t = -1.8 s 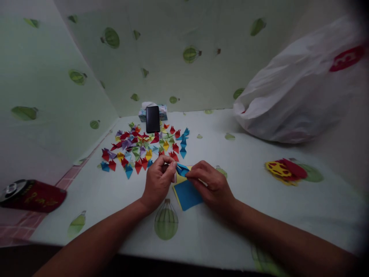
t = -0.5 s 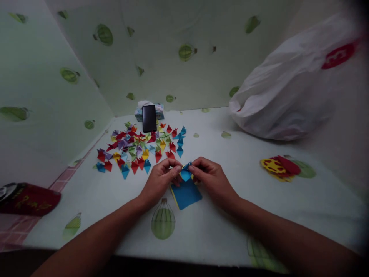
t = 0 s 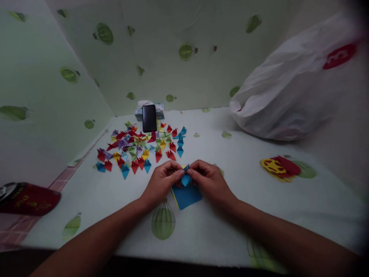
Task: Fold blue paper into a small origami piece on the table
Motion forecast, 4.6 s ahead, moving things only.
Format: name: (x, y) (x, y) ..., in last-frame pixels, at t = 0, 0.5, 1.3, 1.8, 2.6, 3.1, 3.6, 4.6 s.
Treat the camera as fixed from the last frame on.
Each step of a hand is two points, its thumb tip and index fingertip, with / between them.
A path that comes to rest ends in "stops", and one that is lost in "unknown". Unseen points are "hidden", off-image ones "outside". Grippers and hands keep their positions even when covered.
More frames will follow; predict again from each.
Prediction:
small blue folded origami piece: (186, 178) (184, 180) (183, 182) (178, 172) (180, 173) (179, 173) (184, 183) (185, 177)
left hand: (187, 170)/(182, 173) (184, 171)/(180, 175) (186, 173)/(182, 177) (174, 164)/(173, 168) (180, 167)/(177, 170) (178, 164)/(175, 166) (183, 172)/(181, 175) (184, 172)/(181, 166)
right hand: (187, 171)/(190, 176) (186, 173)/(187, 177) (184, 175)/(191, 182) (183, 181)/(181, 174) (185, 178)/(182, 182) (187, 172)/(184, 174) (182, 178)/(186, 177) (185, 171)/(189, 174)

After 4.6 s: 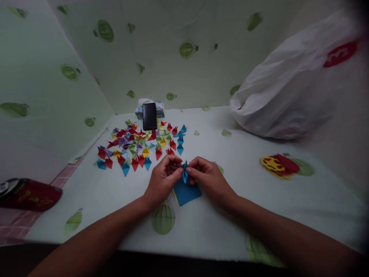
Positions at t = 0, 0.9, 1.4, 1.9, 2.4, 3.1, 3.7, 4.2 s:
small blue folded origami piece: (185, 174) (184, 176) (183, 175) (183, 183) (181, 184) (185, 165) (182, 166) (182, 166)
left hand: (184, 169)/(181, 163) (184, 168)/(182, 168) (186, 168)/(183, 170) (187, 174)/(183, 178) (187, 177)/(184, 178) (188, 168)/(182, 163) (183, 163)/(180, 164) (180, 162)/(178, 162)
right hand: (185, 168)/(189, 171) (184, 170)/(188, 174) (184, 171)/(189, 175) (183, 171)/(189, 174) (185, 170)/(190, 176) (191, 162)/(196, 169) (184, 168)/(191, 175) (182, 171)/(190, 176)

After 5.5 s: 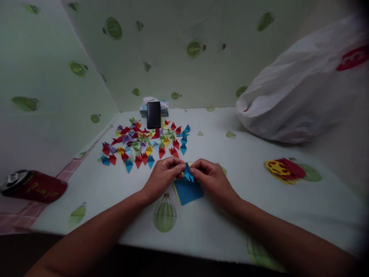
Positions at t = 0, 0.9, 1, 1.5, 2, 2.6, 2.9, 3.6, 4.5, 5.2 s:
small blue folded origami piece: (188, 174) (188, 178) (188, 177) (188, 177) (187, 178) (187, 173) (183, 170) (186, 166) (188, 168) (190, 167)
left hand: (187, 164)/(187, 168) (190, 168)/(187, 171) (190, 168)/(187, 172) (189, 169)/(186, 173) (189, 169)/(185, 171) (186, 166)/(183, 168) (185, 162)/(181, 165) (189, 169)/(185, 156) (189, 164)/(187, 171) (190, 167)/(185, 165)
right hand: (189, 169)/(192, 174) (188, 170)/(192, 177) (189, 170)/(193, 177) (189, 170)/(192, 177) (189, 172)/(192, 178) (191, 169)/(191, 172) (187, 174)/(186, 170) (189, 170)/(192, 169) (191, 165)/(187, 164) (191, 166)/(195, 168)

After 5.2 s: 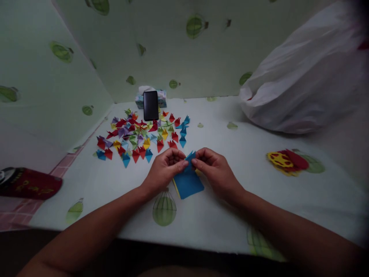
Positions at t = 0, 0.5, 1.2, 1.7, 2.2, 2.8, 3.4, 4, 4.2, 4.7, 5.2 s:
left hand: (190, 161)/(184, 159) (188, 162)/(184, 159) (186, 159)/(179, 155) (191, 164)/(186, 168) (192, 167)/(186, 172) (190, 163)/(186, 170) (189, 161)/(183, 159) (189, 161)/(183, 164) (188, 160)/(186, 160) (189, 162)/(186, 161) (188, 162)/(185, 164)
right hand: (190, 160)/(195, 162) (191, 162)/(193, 159) (192, 159)/(192, 158) (189, 160)/(193, 166) (191, 157)/(192, 163) (190, 158)/(195, 167) (191, 156)/(194, 162) (188, 161)/(190, 167) (191, 158)/(192, 167) stops

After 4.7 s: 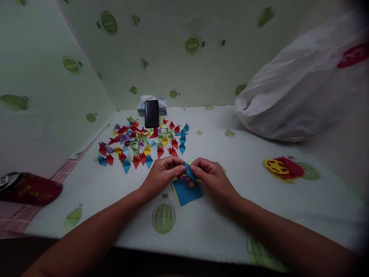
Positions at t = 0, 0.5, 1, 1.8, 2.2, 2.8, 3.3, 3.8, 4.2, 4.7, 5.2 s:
small blue folded origami piece: (190, 172) (189, 172) (189, 175) (187, 178) (187, 177) (188, 179) (187, 179) (188, 177) (184, 170) (188, 169) (187, 167)
left hand: (188, 168)/(185, 167) (187, 168)/(185, 170) (187, 170)/(184, 171) (188, 170)/(185, 169) (188, 170)/(184, 169) (189, 171)/(185, 169) (188, 168)/(183, 170) (188, 166)/(183, 167) (181, 162)/(177, 169) (187, 166)/(184, 168) (187, 165)/(183, 171)
right hand: (188, 166)/(190, 175) (188, 166)/(190, 175) (188, 168)/(190, 174) (190, 168)/(191, 176) (189, 168)/(191, 176) (189, 170)/(192, 178) (188, 167)/(190, 179) (187, 171)/(190, 180) (184, 172)/(189, 180) (190, 165)/(196, 173) (186, 170)/(193, 177)

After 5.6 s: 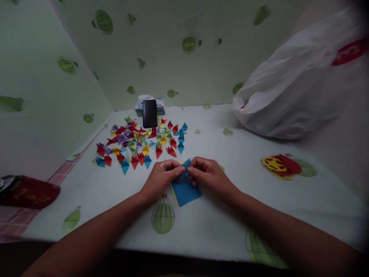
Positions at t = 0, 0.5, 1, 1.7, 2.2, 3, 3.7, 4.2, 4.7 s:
small blue folded origami piece: (186, 166) (187, 172) (189, 170) (187, 164) (185, 164) (184, 166) (186, 173) (188, 175) (185, 168)
left hand: (187, 167)/(183, 172) (190, 172)/(186, 176) (188, 168)/(184, 179) (184, 166)/(181, 164) (182, 163)/(178, 166) (180, 163)/(176, 166) (185, 170)/(179, 164) (187, 170)/(183, 171) (185, 165)/(181, 169)
right hand: (186, 169)/(194, 175) (187, 166)/(191, 174) (189, 161)/(194, 171) (191, 160)/(193, 167) (188, 164)/(191, 171) (187, 167)/(192, 174) stops

